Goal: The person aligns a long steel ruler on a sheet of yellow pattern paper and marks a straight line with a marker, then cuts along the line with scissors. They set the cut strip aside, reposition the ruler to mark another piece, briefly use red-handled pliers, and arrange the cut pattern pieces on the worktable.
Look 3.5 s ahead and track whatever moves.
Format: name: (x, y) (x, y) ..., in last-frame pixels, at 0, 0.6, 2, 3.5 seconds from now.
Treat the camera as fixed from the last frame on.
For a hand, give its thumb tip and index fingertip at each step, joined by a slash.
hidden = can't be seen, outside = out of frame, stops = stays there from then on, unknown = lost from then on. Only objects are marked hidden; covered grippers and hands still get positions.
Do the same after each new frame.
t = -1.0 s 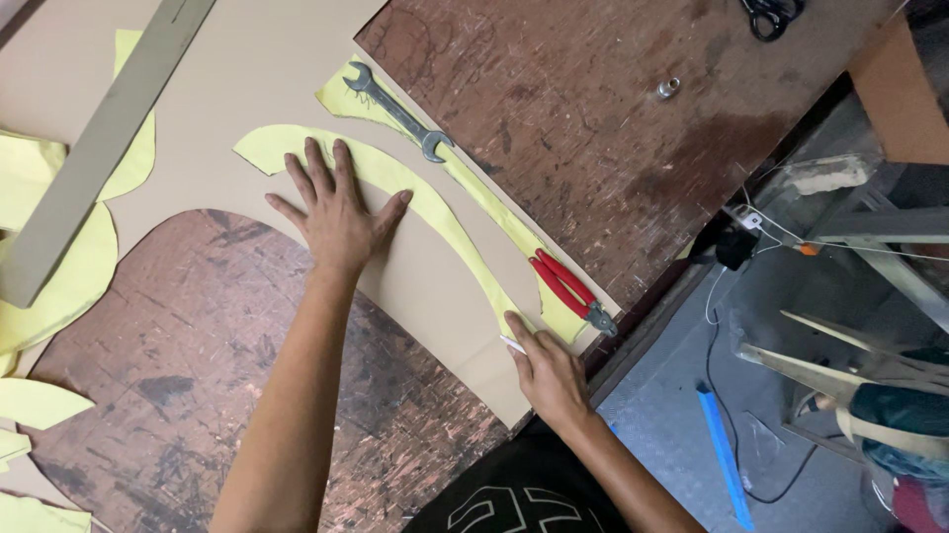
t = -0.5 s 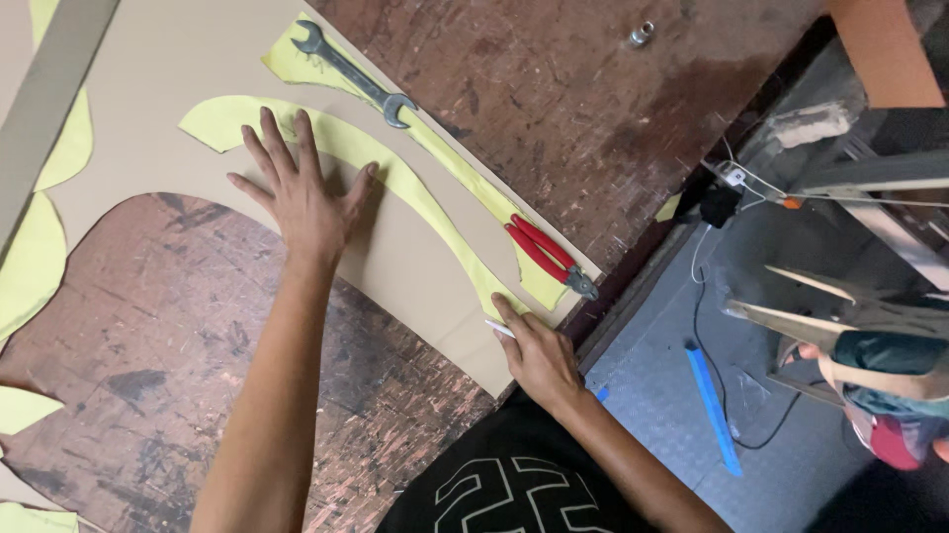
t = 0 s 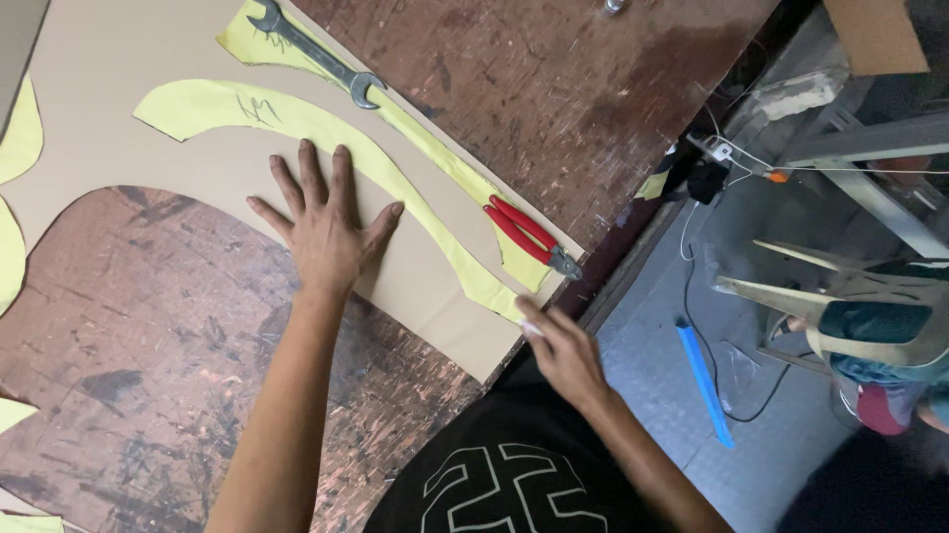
white marker: (532, 329) (522, 323) (478, 332) (386, 379)
curved yellow pattern piece with flared end: (385, 172) (367, 157) (334, 140) (334, 140)
left hand: (401, 207)/(340, 150) (404, 204)/(334, 145) (251, 246)/(191, 224) (305, 434)/(298, 421)
right hand: (530, 328)/(524, 296) (515, 323)/(508, 292) (476, 334)/(460, 309) (351, 363)/(342, 350)

